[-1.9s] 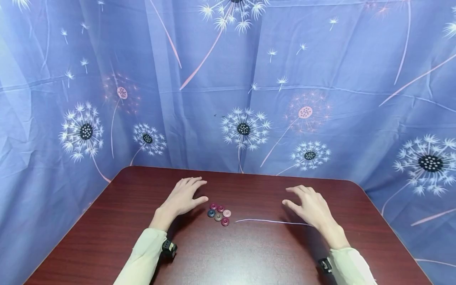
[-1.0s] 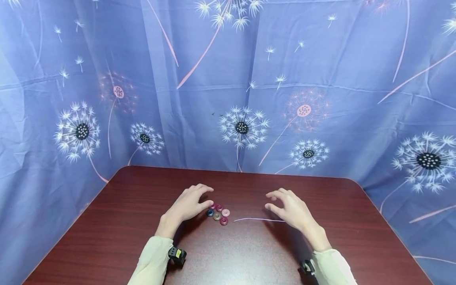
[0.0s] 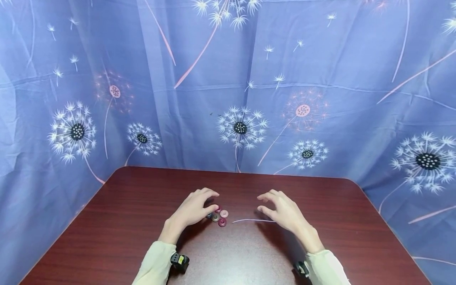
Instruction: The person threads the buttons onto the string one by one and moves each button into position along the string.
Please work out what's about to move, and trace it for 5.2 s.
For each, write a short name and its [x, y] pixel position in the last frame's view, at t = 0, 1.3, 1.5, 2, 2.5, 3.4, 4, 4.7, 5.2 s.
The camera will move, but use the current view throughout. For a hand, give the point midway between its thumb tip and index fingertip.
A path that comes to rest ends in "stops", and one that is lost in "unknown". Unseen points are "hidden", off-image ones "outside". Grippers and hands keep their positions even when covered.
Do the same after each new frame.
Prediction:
thin lavender string: [271, 221] [271, 221] [271, 221] [271, 221] [240, 220] stops
left hand: [221, 201] [229, 209] [228, 209] [229, 212] [229, 212] [229, 213] stops
right hand: [261, 204] [249, 211] [248, 212] [243, 213] [243, 219] stops

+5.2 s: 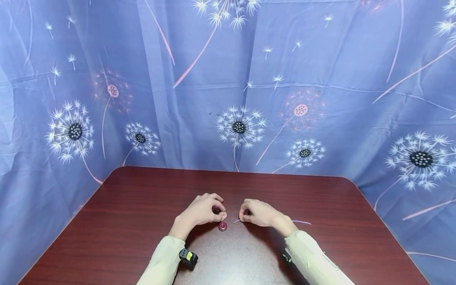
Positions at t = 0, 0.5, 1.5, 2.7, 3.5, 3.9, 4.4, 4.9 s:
light pink button: [223, 215] [224, 207] [226, 201] [227, 199] [228, 197] [229, 196] stops
thin lavender string: [239, 220] [240, 213] [242, 207] [261, 214] [244, 197] stops
left hand: [227, 215] [226, 207] [230, 200] [229, 199] [231, 198] [232, 197] stops
right hand: [244, 219] [245, 213] [244, 207] [247, 200] [246, 198] stops

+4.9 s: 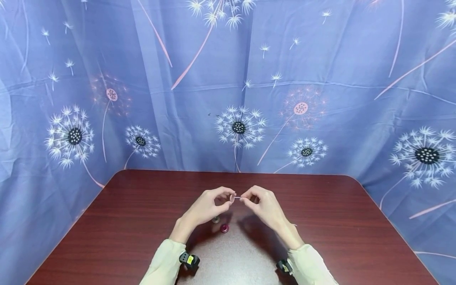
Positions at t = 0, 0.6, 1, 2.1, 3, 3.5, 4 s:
thin lavender string: [239, 198] [239, 198] [238, 199] [237, 201] [239, 203] [251, 222] [251, 222]

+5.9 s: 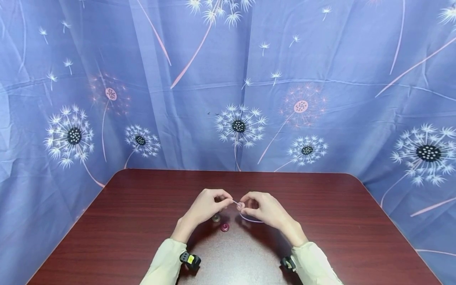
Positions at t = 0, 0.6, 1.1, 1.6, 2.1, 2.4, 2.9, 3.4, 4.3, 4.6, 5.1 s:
light pink button: [241, 207] [244, 211] [247, 215] [252, 218] [257, 216] [259, 215] [262, 215] [264, 215] stops
thin lavender string: [252, 221] [253, 221] [254, 222] [255, 221] [255, 214] stops
left hand: [235, 202] [234, 201] [233, 201] [233, 201] [232, 201] stops
right hand: [243, 207] [246, 212] [250, 215] [253, 218] [258, 217] [260, 215] [262, 216] [266, 216] [269, 216] stops

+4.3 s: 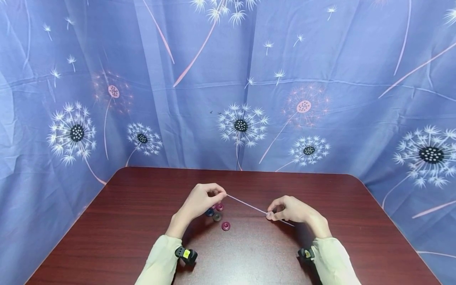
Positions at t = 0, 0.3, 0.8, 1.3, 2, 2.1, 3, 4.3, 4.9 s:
thin lavender string: [259, 210] [259, 210] [258, 211] [259, 212] [260, 213] [260, 213] [259, 213] [238, 202] [249, 212]
left hand: [229, 195] [229, 196] [231, 197] [233, 200] [235, 201] stops
right hand: [271, 216] [270, 216] [270, 213] [265, 205] [259, 201] [257, 201] [249, 200] [239, 203] [241, 203]

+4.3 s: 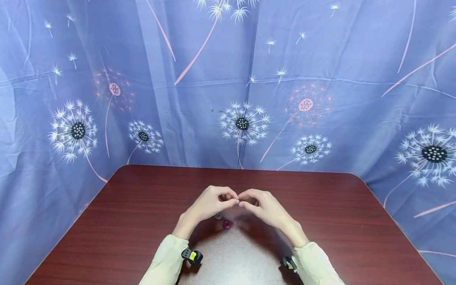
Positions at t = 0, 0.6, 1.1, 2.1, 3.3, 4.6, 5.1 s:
thin lavender string: [239, 201] [250, 211] [252, 212] stops
left hand: [240, 202] [239, 202] [238, 200] [235, 199] [231, 201] [228, 205] [227, 205]

